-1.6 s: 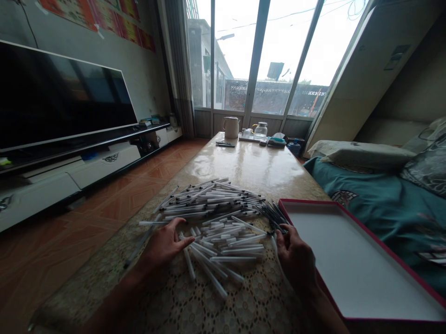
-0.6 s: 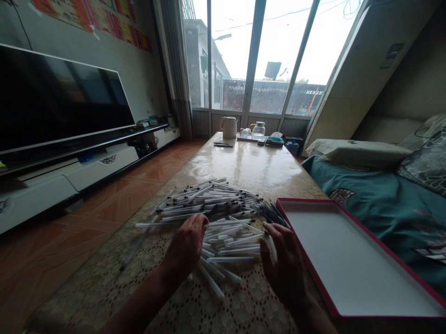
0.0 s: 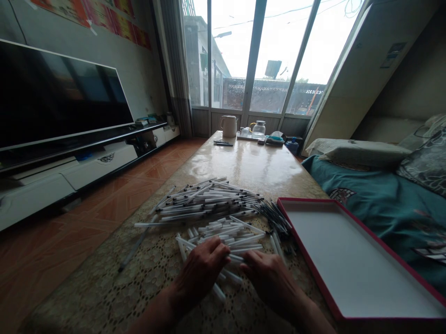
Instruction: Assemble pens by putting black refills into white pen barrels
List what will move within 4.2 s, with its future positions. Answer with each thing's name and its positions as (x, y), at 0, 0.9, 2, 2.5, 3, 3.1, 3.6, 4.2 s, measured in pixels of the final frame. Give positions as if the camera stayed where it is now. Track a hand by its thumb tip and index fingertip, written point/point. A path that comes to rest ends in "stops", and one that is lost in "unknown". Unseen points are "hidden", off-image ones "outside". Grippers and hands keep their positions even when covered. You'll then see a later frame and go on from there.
white pen barrel: (235, 257) (232, 257) (230, 258) (246, 226) (235, 240) (234, 241) (223, 231) (221, 232)
left hand: (227, 256)/(228, 261) (225, 255)/(217, 269) (225, 254)/(215, 269) (201, 220)/(198, 212) (235, 248)/(237, 241) (237, 247)/(239, 243) (218, 229)/(217, 227) (217, 228)/(215, 232)
right hand: (243, 264)/(248, 274) (240, 264)/(247, 276) (234, 262)/(244, 271) (254, 237)/(253, 246) (241, 246)/(237, 230) (238, 248)/(235, 230) (250, 240)/(249, 257) (245, 246)/(246, 252)

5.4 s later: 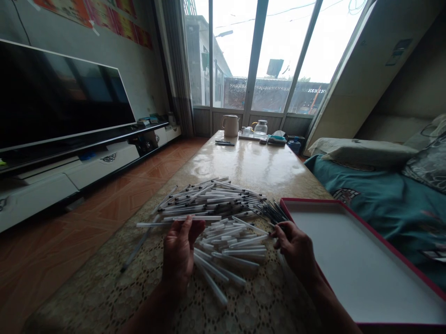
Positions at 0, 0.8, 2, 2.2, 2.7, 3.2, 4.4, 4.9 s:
white pen barrel: hidden hidden (218, 224) (241, 244) (241, 256) (240, 261) (234, 244) (227, 234)
black pen refill: (265, 223) (277, 219) hidden hidden hidden hidden hidden hidden
left hand: (195, 217)/(192, 220) (207, 225)/(201, 218) (210, 229)/(216, 229) (235, 252)/(239, 254) (233, 256)/(231, 257) (237, 257)/(229, 270) (239, 248)/(240, 245) (225, 234)/(225, 231)
right hand: (275, 226)/(276, 231) (282, 228)/(281, 225) (265, 237)/(261, 229) (249, 254)/(244, 243) (247, 264)/(257, 272) (242, 269)/(248, 275) (247, 254)/(243, 259) (256, 243)/(254, 260)

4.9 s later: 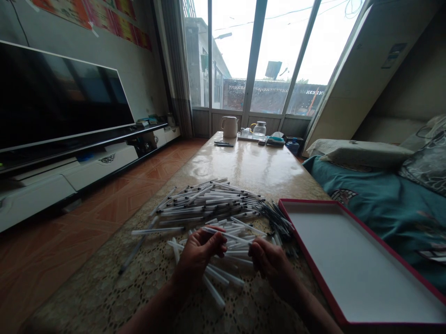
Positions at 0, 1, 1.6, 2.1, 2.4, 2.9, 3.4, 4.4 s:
white pen barrel: (226, 235) (227, 236) (227, 236) (227, 236) (228, 236) (227, 236) (227, 236) (208, 223)
black pen refill: hidden hidden hidden hidden hidden hidden (249, 243) (249, 230)
left hand: (223, 235)/(224, 232) (222, 234)/(222, 234) (223, 234)/(223, 233) (223, 234)/(223, 234) (223, 234)/(222, 234) (223, 234)/(223, 234) (223, 235)/(223, 234) (205, 221)/(204, 221)
right hand: (254, 244)/(253, 261) (254, 246)/(254, 260) (251, 249)/(249, 252) (254, 245)/(253, 258) (255, 244)/(253, 260) (252, 248)/(249, 250) (252, 246)/(249, 253) (264, 239)/(264, 244)

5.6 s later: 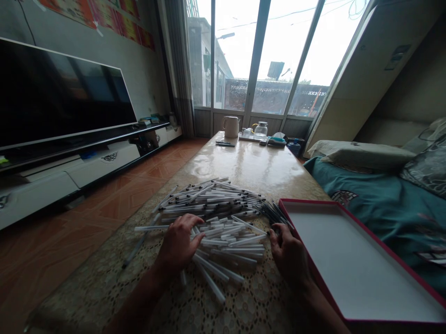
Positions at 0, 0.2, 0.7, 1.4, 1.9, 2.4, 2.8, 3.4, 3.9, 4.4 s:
white pen barrel: hidden hidden (194, 211) (239, 241) (238, 235) (241, 252) (239, 257) (238, 257) (238, 256) (249, 225)
left hand: (202, 233)/(205, 226) (197, 229)/(201, 224) (192, 219)/(195, 217) (235, 246)/(237, 250) (224, 237)/(226, 233) (237, 254)/(235, 253) (238, 257)/(229, 262) (236, 258)/(226, 263) (232, 250)/(216, 262) (204, 217)/(203, 212)
right hand: (273, 231)/(272, 228) (272, 232)/(270, 231) (271, 232)/(269, 231) (251, 253)/(248, 244) (261, 240)/(258, 244) (247, 258)/(251, 267) (245, 261)/(250, 270) (243, 260)/(251, 270) (244, 260)/(252, 269) (255, 240)/(252, 247)

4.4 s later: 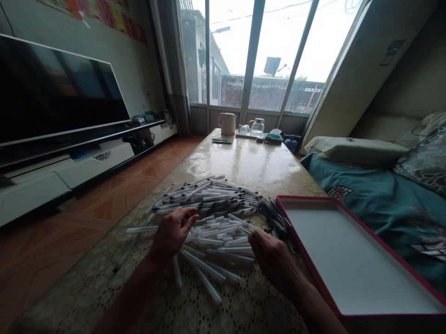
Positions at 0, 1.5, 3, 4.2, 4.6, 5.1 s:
white pen barrel: (245, 224) (222, 234) (224, 235) (224, 235) (222, 233) (200, 224)
black pen refill: hidden hidden hidden hidden (248, 240) (275, 213)
left hand: (199, 216)/(198, 211) (219, 230)/(217, 233) (222, 231)/(220, 235) (220, 231)/(219, 234) (219, 231)/(217, 233) (198, 222)/(195, 222)
right hand: (251, 239)/(249, 247) (250, 244)/(250, 259) (251, 241)/(250, 259) (251, 241)/(251, 256) (249, 245)/(248, 248) (283, 222)/(283, 224)

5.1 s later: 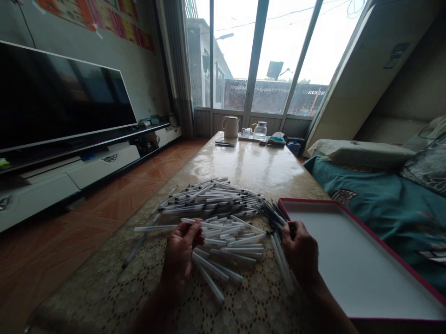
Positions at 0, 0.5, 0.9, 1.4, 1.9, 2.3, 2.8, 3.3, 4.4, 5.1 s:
white pen barrel: (203, 224) (213, 217) hidden hidden hidden hidden hidden hidden hidden hidden
white pen barrel: hidden hidden hidden (183, 205) (228, 225) (237, 238) (239, 257) (237, 254) (232, 239) (227, 234)
left hand: (202, 222)/(199, 222) (210, 223)/(204, 215) (205, 223)/(202, 218) (181, 213)/(185, 214) (216, 229)/(222, 229) (229, 242)/(232, 236) (236, 259)/(229, 264) (229, 246)/(212, 260) (238, 240)/(238, 239) (223, 230)/(223, 231)
right hand: (284, 224)/(285, 226) (274, 228)/(274, 222) (275, 230)/(272, 225) (271, 230)/(268, 228) (265, 233)/(259, 225) (252, 244)/(246, 242) (243, 261)/(250, 272) (246, 257)/(254, 264) (252, 244)/(245, 231) (252, 243)/(253, 254)

